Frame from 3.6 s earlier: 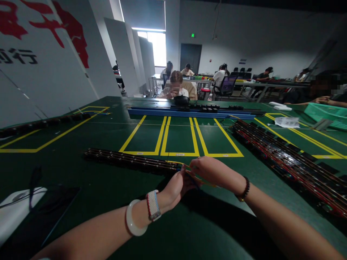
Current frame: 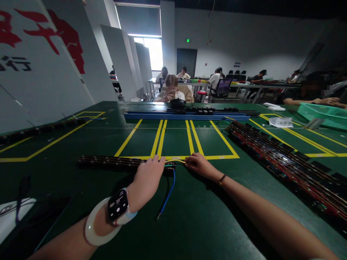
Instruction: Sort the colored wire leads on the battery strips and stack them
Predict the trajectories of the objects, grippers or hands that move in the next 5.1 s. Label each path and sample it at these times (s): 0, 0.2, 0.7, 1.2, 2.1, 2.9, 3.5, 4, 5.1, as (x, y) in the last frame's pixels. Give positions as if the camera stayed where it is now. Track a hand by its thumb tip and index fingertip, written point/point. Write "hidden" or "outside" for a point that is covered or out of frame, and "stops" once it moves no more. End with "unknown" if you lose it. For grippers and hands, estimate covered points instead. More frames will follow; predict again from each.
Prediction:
black battery strip with colored wire leads: (128, 164) (128, 164) (130, 164) (131, 163) (133, 164) (126, 163) (124, 162) (118, 163) (124, 162)
left hand: (165, 167)/(165, 163) (162, 167)/(164, 165) (175, 180)/(174, 174) (180, 182)/(169, 190) (184, 174)/(186, 177) (181, 171)/(184, 177) (181, 173)/(185, 176) (180, 175)/(185, 179) (182, 175)/(181, 189)
right hand: (186, 166)/(186, 164) (186, 166)/(186, 164) (186, 165)/(186, 165) (186, 171)/(188, 176) (187, 189)/(182, 179) (196, 157)/(197, 158) (187, 170)/(193, 170) (196, 169)/(195, 170) (186, 162)/(184, 159)

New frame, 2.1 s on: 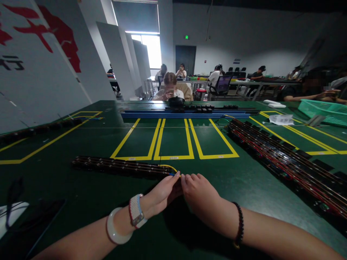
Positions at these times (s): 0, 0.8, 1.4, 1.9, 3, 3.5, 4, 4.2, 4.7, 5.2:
black battery strip with colored wire leads: (125, 167) (118, 167) (116, 166) (110, 167) (117, 166) (123, 168) (119, 171) (119, 170) (159, 130) (161, 125)
left hand: (182, 174)/(184, 178) (179, 172)/(181, 178) (179, 174)/(183, 177) (178, 176)/(183, 180) (180, 176)/(179, 190) (169, 183)/(162, 188) (135, 173)/(135, 178) (133, 176)/(133, 182) (133, 180)/(137, 178) (137, 183)/(142, 182)
right hand: (185, 190)/(180, 180) (194, 157)/(195, 158) (184, 171)/(191, 170) (194, 170)/(193, 171) (184, 162)/(182, 159) (183, 164)/(182, 162) (156, 179)/(161, 166) (161, 170)/(165, 162) (188, 128)/(190, 125) (181, 133)/(181, 129)

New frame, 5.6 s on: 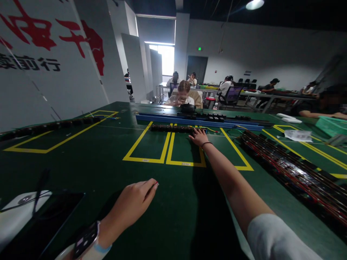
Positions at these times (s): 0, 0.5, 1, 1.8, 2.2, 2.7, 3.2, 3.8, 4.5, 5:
black battery strip with colored wire leads: hidden hidden hidden (287, 144) (181, 169) (152, 176) (155, 175) (139, 171) (141, 175) (141, 175)
left hand: (155, 188)/(159, 187) (156, 191)/(159, 189) (160, 193)/(162, 192) (161, 193)/(163, 194) (162, 194)/(165, 194) (159, 190)/(164, 179) (160, 193)/(163, 172) (170, 200)/(174, 190) (207, 213)/(211, 212) unknown
right hand: (189, 136)/(192, 134) (225, 130)/(227, 125) unknown

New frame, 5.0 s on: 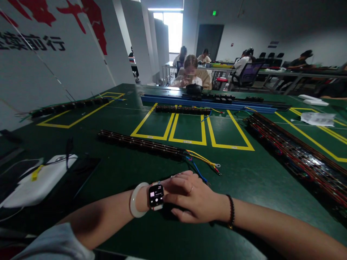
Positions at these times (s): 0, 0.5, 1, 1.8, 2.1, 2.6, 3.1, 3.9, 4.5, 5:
right hand: (175, 214)/(164, 200) (190, 167)/(185, 152) (201, 161)/(198, 163) (196, 160)/(195, 159) (196, 159)/(196, 161) (196, 167)/(191, 160) (196, 168)/(207, 178) (200, 170)/(206, 176) (201, 156)/(205, 163) (200, 147)/(202, 145)

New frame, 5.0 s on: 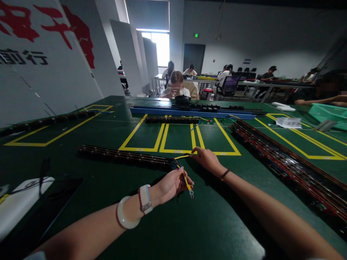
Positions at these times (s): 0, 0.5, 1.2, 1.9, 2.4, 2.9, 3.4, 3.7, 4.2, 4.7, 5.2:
left hand: (184, 168)/(187, 174) (185, 168)/(189, 174) (184, 168)/(185, 177) (186, 171)/(190, 177) (184, 168)/(186, 179) (185, 174)/(181, 189) (184, 172)/(192, 174) (185, 174)/(192, 173) (184, 173)/(190, 174) (185, 167)/(191, 170) (185, 169)/(187, 172)
right hand: (191, 156)/(193, 153) (187, 188)/(195, 180) (187, 161)/(185, 161) (146, 156)/(148, 153) (189, 164)/(189, 166) (189, 162)/(189, 164) (182, 167)/(173, 150) (180, 169)/(171, 171) (187, 172)/(185, 162) (186, 171)/(188, 174) (184, 181)/(180, 174)

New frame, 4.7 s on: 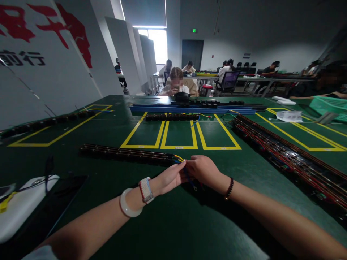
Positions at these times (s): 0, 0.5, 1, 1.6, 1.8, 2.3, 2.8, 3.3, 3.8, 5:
left hand: (186, 162)/(192, 165) (186, 164)/(189, 166) (187, 163)/(190, 170) (187, 163)/(192, 168) (186, 163)/(191, 172) (186, 163)/(189, 172) (187, 163)/(192, 167) (186, 162)/(188, 173) (189, 169)/(191, 177) (186, 166)/(188, 170)
right hand: (188, 166)/(189, 169) (185, 176)/(182, 169) (183, 178)/(190, 177) (198, 165)/(204, 171) (199, 153)/(202, 155) (197, 151)/(201, 152) (193, 189)/(187, 184) (176, 143)/(176, 145) (142, 153)/(147, 154) (190, 157)/(191, 161)

